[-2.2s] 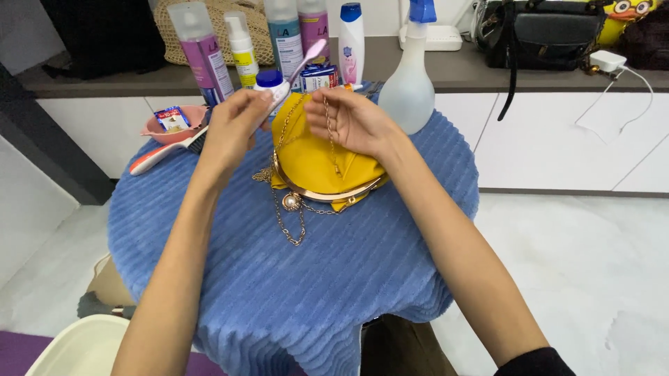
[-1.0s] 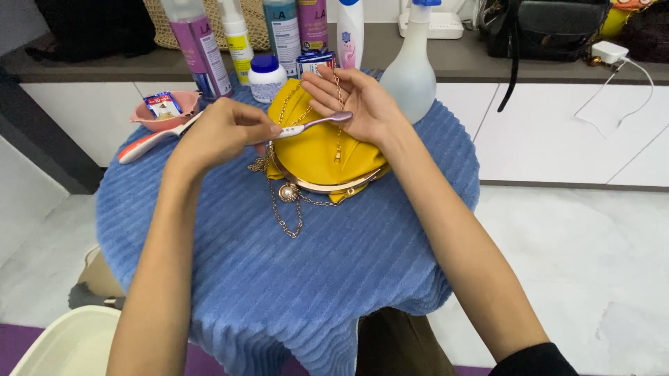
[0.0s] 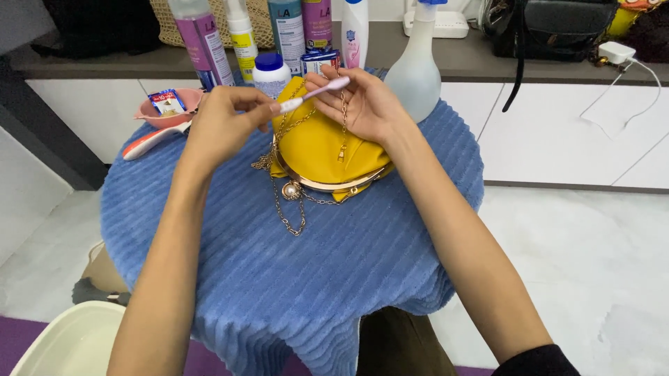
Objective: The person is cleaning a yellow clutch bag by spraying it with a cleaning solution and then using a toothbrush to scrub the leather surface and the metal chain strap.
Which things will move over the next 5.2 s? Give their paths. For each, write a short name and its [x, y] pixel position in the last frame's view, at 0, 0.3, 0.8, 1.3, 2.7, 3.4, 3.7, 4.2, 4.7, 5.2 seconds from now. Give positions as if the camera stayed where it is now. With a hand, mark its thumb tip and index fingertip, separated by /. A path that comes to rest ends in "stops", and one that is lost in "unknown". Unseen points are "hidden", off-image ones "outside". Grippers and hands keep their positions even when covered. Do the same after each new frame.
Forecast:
pink and white toothbrush: [293, 103] [292, 101] [296, 119] [299, 124] [289, 96] [256, 64] [289, 97] [292, 107] [296, 124] [288, 107]
gold chain strap: [344, 107] [343, 107] [343, 113] [344, 103] [342, 106] [330, 105] [339, 100] [341, 103] [342, 97] [347, 102]
left hand: [279, 104]/[280, 116] [278, 102]/[279, 116] [278, 119]/[271, 138] [284, 124]/[282, 139] [279, 104]/[278, 115] [267, 83]/[266, 91] [275, 100]/[275, 109] [280, 108]/[275, 121] [284, 124]/[278, 138] [273, 108]/[276, 117]
right hand: [335, 70]/[322, 68] [334, 70]/[320, 71] [334, 76]/[321, 72] [335, 74]/[323, 69] [334, 74]/[309, 77] [323, 80]/[315, 85] [335, 69]/[320, 68] [333, 72]/[321, 69] [335, 70]/[322, 68] [337, 68]/[325, 63]

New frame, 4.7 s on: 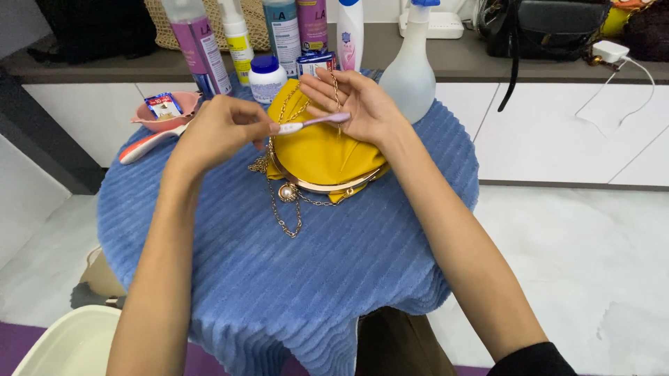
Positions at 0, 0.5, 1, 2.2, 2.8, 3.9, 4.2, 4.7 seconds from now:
pink and white toothbrush: [292, 127] [284, 110] [291, 110] [286, 123] [260, 71] [281, 125] [286, 129] [289, 115]
gold chain strap: [338, 100] [342, 105] [340, 106] [337, 95] [325, 112] [334, 94] [336, 94] [339, 100]
left hand: [280, 127]/[274, 141] [268, 112]/[272, 121] [277, 113]/[278, 124] [263, 128]/[272, 128] [273, 102]/[275, 94] [260, 127]/[264, 132] [268, 131]/[273, 135] [272, 123]/[277, 124]
right hand: [330, 74]/[317, 72] [332, 71]/[320, 66] [330, 76]/[317, 72] [331, 72]/[311, 70] [315, 81]/[294, 89] [330, 74]/[315, 69] [332, 73]/[318, 69] [333, 71]/[327, 71]

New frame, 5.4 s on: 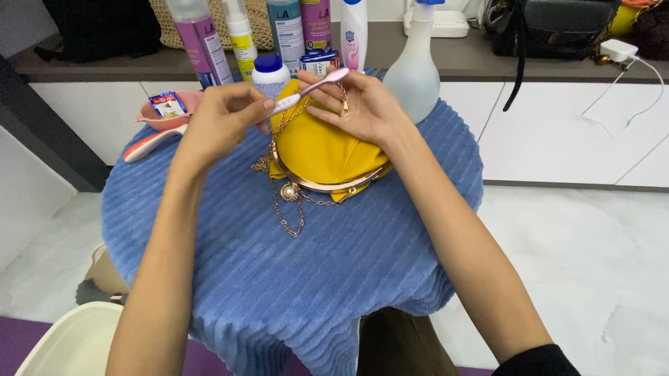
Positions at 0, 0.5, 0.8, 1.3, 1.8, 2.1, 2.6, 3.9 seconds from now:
pink and white toothbrush: [290, 101] [299, 129] [301, 127] [294, 130] [297, 112] [298, 108] [302, 124] [307, 132]
left hand: [275, 100]/[273, 115] [279, 132]/[283, 139] [282, 133]/[286, 141] [278, 130]/[282, 136] [279, 116]/[284, 119] [283, 114]/[289, 115] [286, 127]/[290, 136] [290, 132]/[295, 143]
right hand: [336, 70]/[326, 74] [337, 72]/[330, 69] [337, 71]/[329, 68] [338, 69]/[331, 67] [343, 65]/[335, 64] [341, 66]/[334, 66] [339, 67]/[332, 66] [344, 67]/[337, 67]

